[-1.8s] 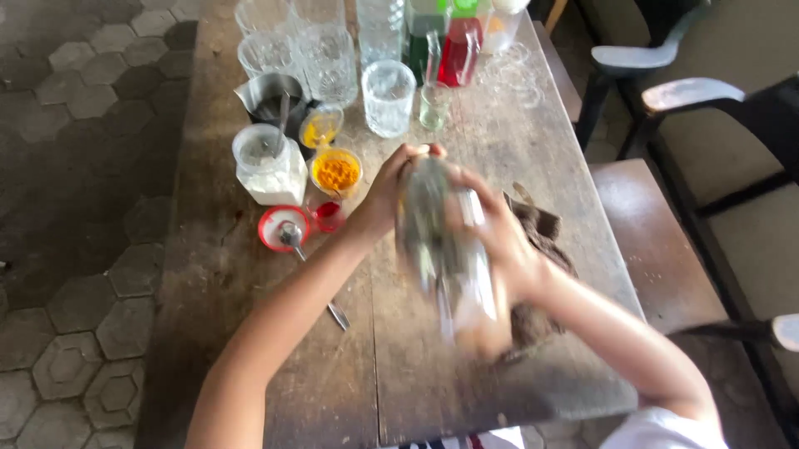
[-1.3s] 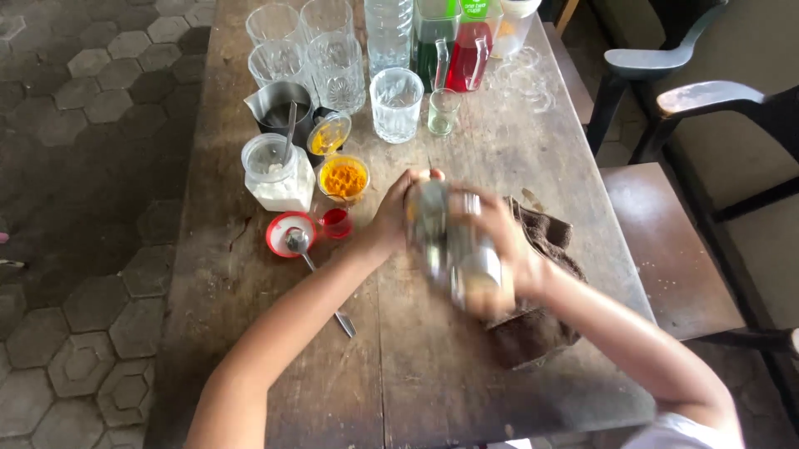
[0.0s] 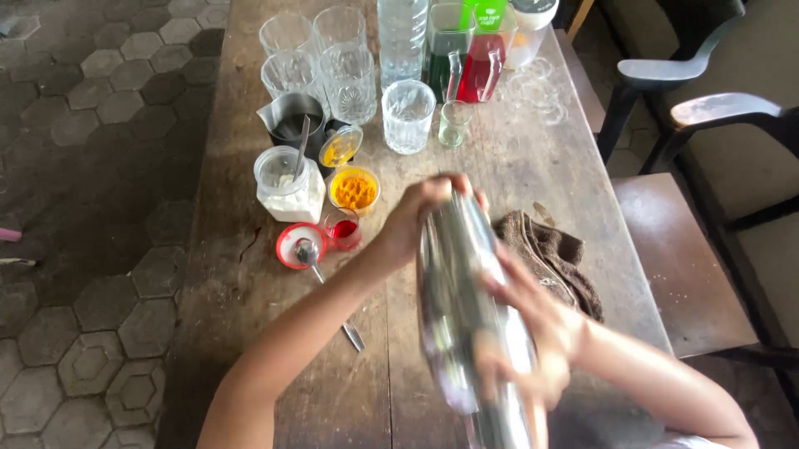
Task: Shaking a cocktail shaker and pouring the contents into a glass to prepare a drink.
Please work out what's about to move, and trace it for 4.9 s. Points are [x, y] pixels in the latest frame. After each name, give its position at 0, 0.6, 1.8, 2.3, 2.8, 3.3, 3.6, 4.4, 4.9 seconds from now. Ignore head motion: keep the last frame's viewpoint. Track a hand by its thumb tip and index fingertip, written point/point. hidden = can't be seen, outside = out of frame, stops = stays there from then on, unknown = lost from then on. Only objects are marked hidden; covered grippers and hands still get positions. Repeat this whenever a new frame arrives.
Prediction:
steel cocktail shaker cup: [462, 268] [465, 261] [454, 268] [455, 254] [453, 235] [444, 245] [437, 245] [459, 265] [461, 262]
domed steel shaker lid: [493, 380] [491, 376] [478, 371] [484, 356] [494, 291] [485, 289] [483, 284] [494, 363] [498, 367]
left hand: [450, 180]/[468, 187] [456, 176]/[476, 178] [452, 186]/[472, 190] [449, 174]/[466, 180] [438, 186]/[456, 192] [440, 194]/[455, 197] [432, 197]/[447, 200] [439, 195]/[458, 201] [439, 177]/[461, 182]
right hand: [505, 360]/[465, 249] [521, 367]/[496, 273] [505, 363]/[492, 295] [488, 346]/[469, 257] [497, 328]/[473, 216] [466, 287]/[454, 220] [481, 360]/[437, 290] [494, 342]/[484, 259] [503, 341]/[497, 245]

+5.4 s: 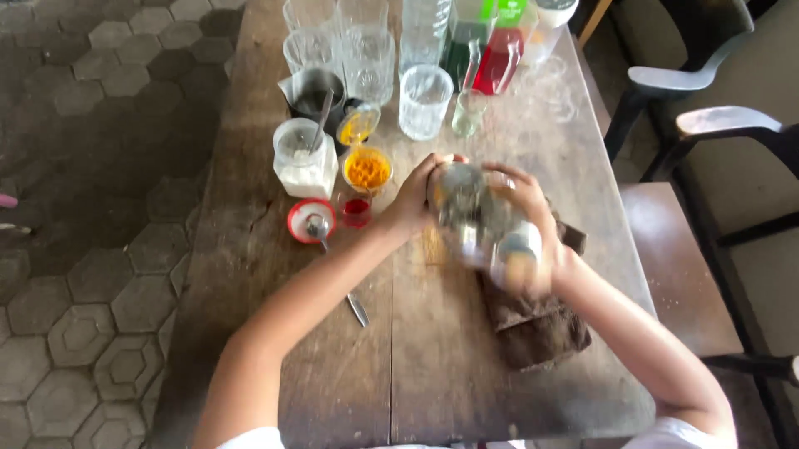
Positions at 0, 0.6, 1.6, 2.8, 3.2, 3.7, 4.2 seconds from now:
steel cocktail shaker cup: [459, 202] [467, 229] [468, 237] [466, 209] [470, 248] stops
domed steel shaker lid: [502, 241] [498, 308] [506, 313] [503, 283] [500, 339] [493, 351] [504, 340]
left hand: [450, 153]/[463, 171] [457, 171]/[474, 176] [451, 173]/[469, 179] [445, 156]/[465, 162] [458, 169]/[476, 176] [450, 151]/[474, 161] [463, 158]/[470, 171]
right hand: [499, 300]/[511, 199] [486, 287]/[479, 203] [512, 310]/[499, 232] [480, 287]/[476, 204] [476, 238]/[468, 201] [523, 328]/[504, 232] [493, 312]/[497, 242]

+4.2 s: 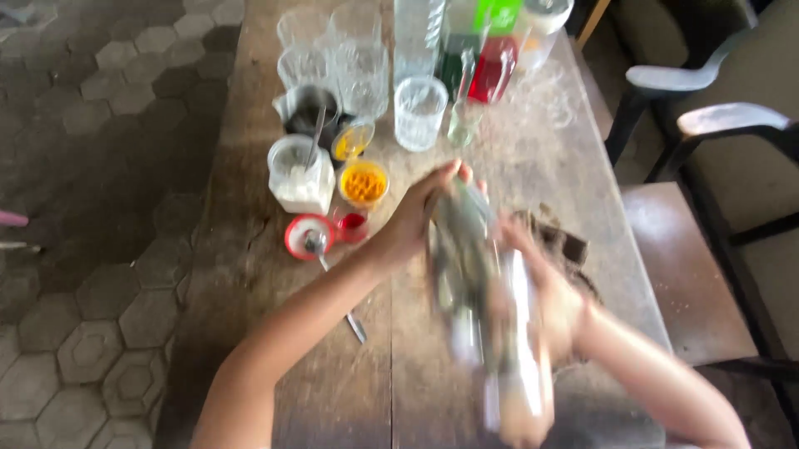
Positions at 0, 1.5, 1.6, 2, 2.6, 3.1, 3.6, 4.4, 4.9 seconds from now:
steel cocktail shaker cup: [472, 252] [469, 245] [473, 234] [478, 282] [473, 243] [467, 264] [470, 273] [451, 197] [454, 181]
domed steel shaker lid: [506, 349] [501, 312] [506, 300] [509, 382] [509, 316] [502, 351] [496, 366] [476, 152] [472, 130]
left hand: [459, 164]/[467, 177] [462, 195]/[473, 193] [464, 183]/[477, 184] [478, 202]/[490, 193] [461, 181]/[475, 181] [452, 193]/[463, 192] [467, 206]/[480, 200] [430, 184]/[430, 157] [522, 295]/[526, 281]
right hand: [495, 320]/[497, 248] [501, 256]/[463, 248] [506, 321]/[492, 214] [502, 258]/[504, 224] [511, 306]/[519, 260] [515, 358]/[511, 278] [511, 380]/[505, 328] [459, 207]/[502, 121] [456, 197]/[488, 93]

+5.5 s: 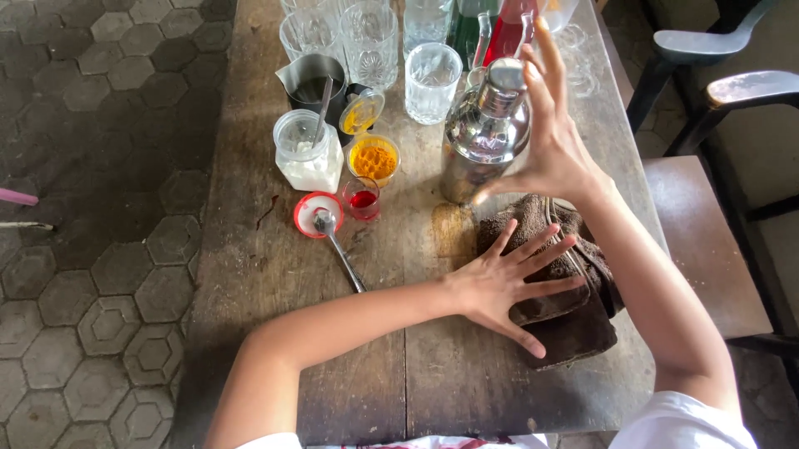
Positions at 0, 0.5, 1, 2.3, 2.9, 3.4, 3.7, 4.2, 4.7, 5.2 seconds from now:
brown cloth: [556, 284] [556, 284] [556, 284] [507, 193] [498, 214] [508, 289] [513, 280] [484, 254] stops
left hand: [538, 356]/[585, 278] [490, 207]/[426, 124] [491, 197]/[455, 113] [509, 112]/[491, 36] [529, 106]/[521, 57] [525, 112]/[524, 58] [515, 121]/[530, 64] [492, 209]/[432, 110] [493, 206]/[447, 122] [492, 207]/[450, 125]
right hand: [472, 200]/[530, 69] [483, 99]/[512, 19] [458, 102]/[480, 71] [505, 209]/[511, 184] [446, 237]/[435, 201] [464, 274]/[447, 258] [473, 250]/[477, 220] [451, 134]/[503, 29] [457, 102]/[484, 75] [464, 103]/[484, 79]

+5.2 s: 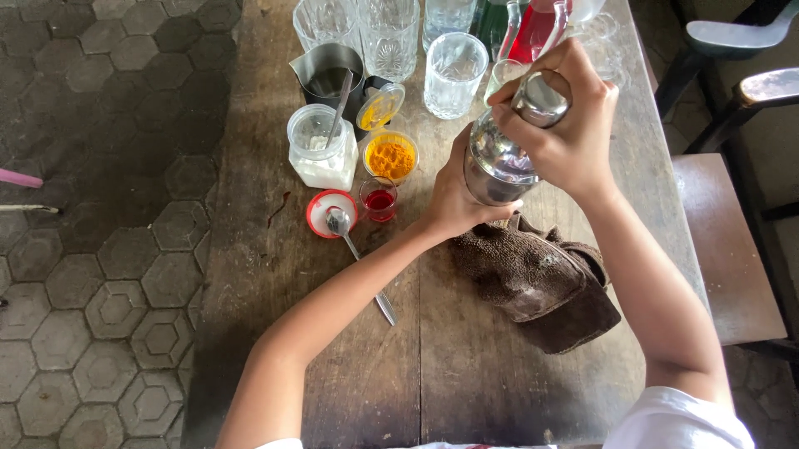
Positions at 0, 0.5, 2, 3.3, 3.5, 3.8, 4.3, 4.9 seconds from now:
steel cocktail shaker cup: [496, 182] [496, 184] [498, 178] [508, 159] stops
domed steel shaker lid: [522, 127] [523, 130] [534, 111] [589, 229] [533, 267] [535, 262] [583, 246] [631, 167]
left hand: [516, 212]/[474, 123] [516, 211]/[473, 117] [516, 214]/[470, 119] [512, 209]/[475, 114] [523, 205]/[472, 104] [522, 204]/[472, 102] [522, 205]/[475, 104] [515, 210]/[472, 115]
right hand: [497, 105]/[522, 80] [499, 104]/[528, 85] [525, 81]/[555, 62] [582, 199]/[600, 176] [509, 263]/[526, 235] [512, 257]/[532, 236] [586, 218]/[596, 202] [619, 142]/[655, 136]

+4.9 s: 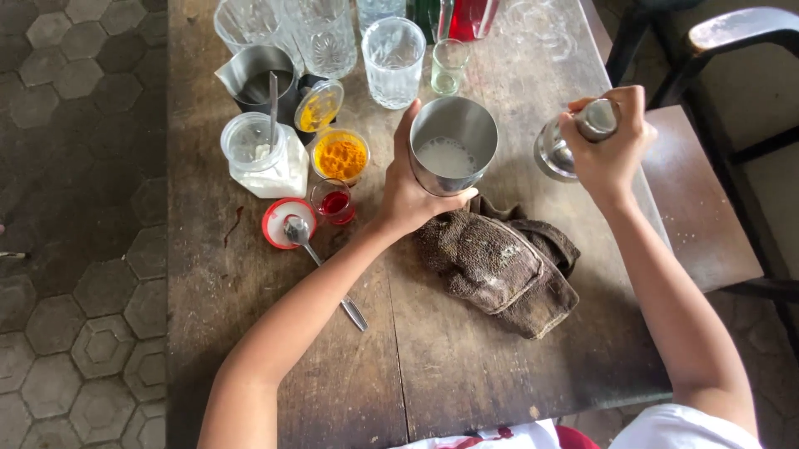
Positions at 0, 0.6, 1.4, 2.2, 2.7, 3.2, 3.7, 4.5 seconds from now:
steel cocktail shaker cup: [452, 147] [449, 150] [453, 144] [451, 165] [452, 165] [449, 174] [446, 178] [454, 181]
brown cloth: [497, 264] [497, 264] [471, 207] [506, 198] [510, 201] [507, 203] [508, 205] [563, 231]
left hand: [471, 196]/[411, 105] [463, 224]/[396, 103] [431, 139]/[446, 99] [403, 107]/[429, 54] [373, 129]/[365, 106] [399, 99]/[392, 71] [366, 123]/[368, 92] [375, 116]/[402, 83]
right hand: [566, 113]/[599, 103] [488, 232]/[506, 177] [460, 223]/[491, 185] [507, 195]/[535, 141] [516, 189]/[545, 140] [519, 199]/[526, 138] [518, 198]/[520, 138] [554, 204]/[532, 158]

